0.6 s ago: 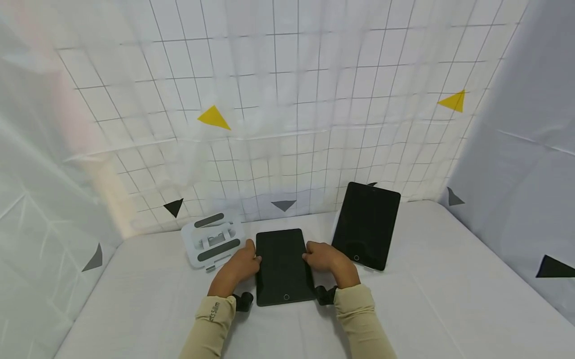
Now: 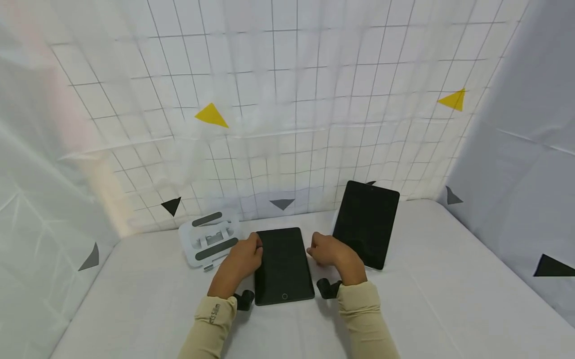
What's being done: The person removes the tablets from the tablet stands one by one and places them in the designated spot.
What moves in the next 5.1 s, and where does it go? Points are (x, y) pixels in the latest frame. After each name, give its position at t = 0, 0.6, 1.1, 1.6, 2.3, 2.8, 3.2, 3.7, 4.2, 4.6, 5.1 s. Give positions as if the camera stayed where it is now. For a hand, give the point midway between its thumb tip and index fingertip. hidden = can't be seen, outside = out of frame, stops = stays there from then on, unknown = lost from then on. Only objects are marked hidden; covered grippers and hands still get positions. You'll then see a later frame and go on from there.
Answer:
left hand: (268, 248) (275, 245) (296, 249) (314, 258) (334, 251) (335, 244) (340, 243) stops
right hand: (316, 252) (320, 244) (337, 237) (360, 232) (382, 219) (397, 224) (401, 227) (400, 232) (401, 234) (399, 236) (399, 239)

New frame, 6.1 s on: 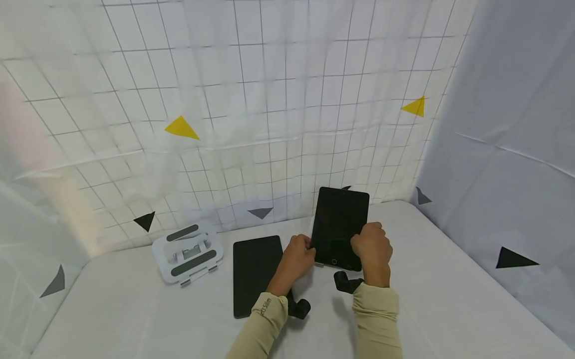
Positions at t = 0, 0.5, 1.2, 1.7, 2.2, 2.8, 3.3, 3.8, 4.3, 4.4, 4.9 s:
black tablet: (340, 228) (339, 229) (340, 228) (340, 229) (339, 229) (338, 227) (334, 225) (332, 224) (331, 221) (330, 221) (325, 220)
left hand: (318, 245) (319, 246) (317, 245) (316, 246) (316, 245) (317, 246) (316, 245) (315, 242) (311, 235) (310, 234) (304, 229)
right hand: (372, 238) (371, 239) (373, 239) (373, 238) (373, 238) (370, 233) (366, 227) (366, 223) (365, 220) (364, 220) (359, 218)

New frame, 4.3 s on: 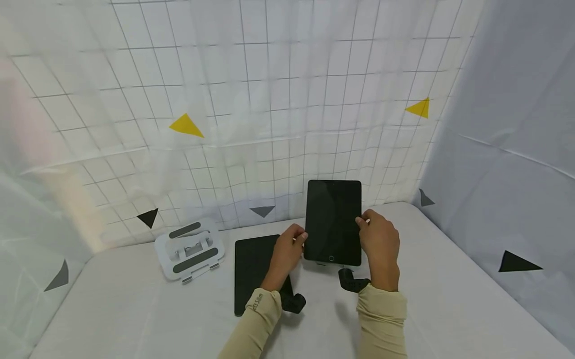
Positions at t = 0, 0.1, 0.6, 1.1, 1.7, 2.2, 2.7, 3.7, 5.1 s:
black tablet: (333, 221) (332, 221) (327, 219) (319, 217) (307, 219) (298, 222) (291, 224) (278, 227) (277, 232)
left hand: (313, 235) (311, 234) (306, 229) (297, 223) (287, 216) (278, 218) (272, 221) (258, 225) (257, 229)
right hand: (367, 221) (366, 221) (361, 218) (353, 215) (341, 217) (332, 218) (324, 220) (309, 223) (308, 227)

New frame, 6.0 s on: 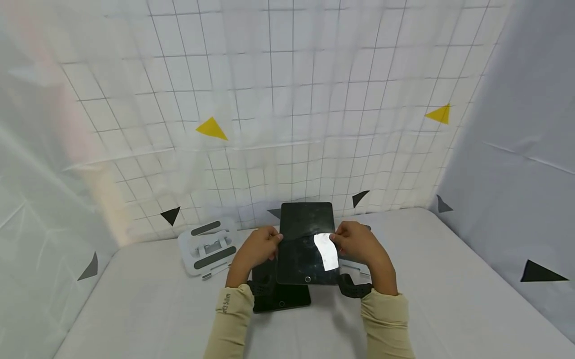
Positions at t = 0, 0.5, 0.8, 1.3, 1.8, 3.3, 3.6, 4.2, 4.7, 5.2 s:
black tablet: (307, 242) (312, 246) (318, 253) (330, 263) (338, 270) (353, 310) (354, 314) (354, 321) stops
left hand: (288, 241) (293, 244) (298, 250) (308, 262) (315, 270) (329, 302) (330, 304) (329, 308) stops
right hand: (338, 241) (343, 245) (349, 253) (364, 264) (372, 272) (390, 312) (391, 317) (391, 324) stops

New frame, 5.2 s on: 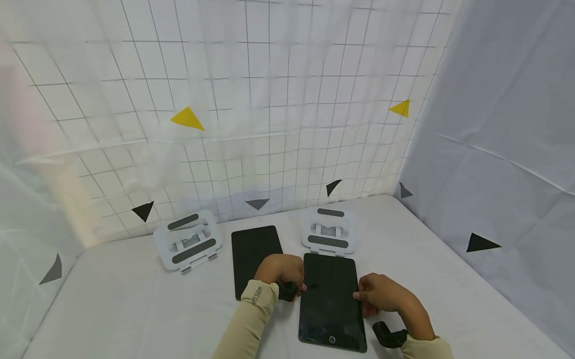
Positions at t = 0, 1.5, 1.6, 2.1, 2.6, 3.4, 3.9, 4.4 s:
left hand: (308, 291) (304, 279) (303, 271) (291, 249) (284, 230) (272, 216) (257, 203) (261, 203)

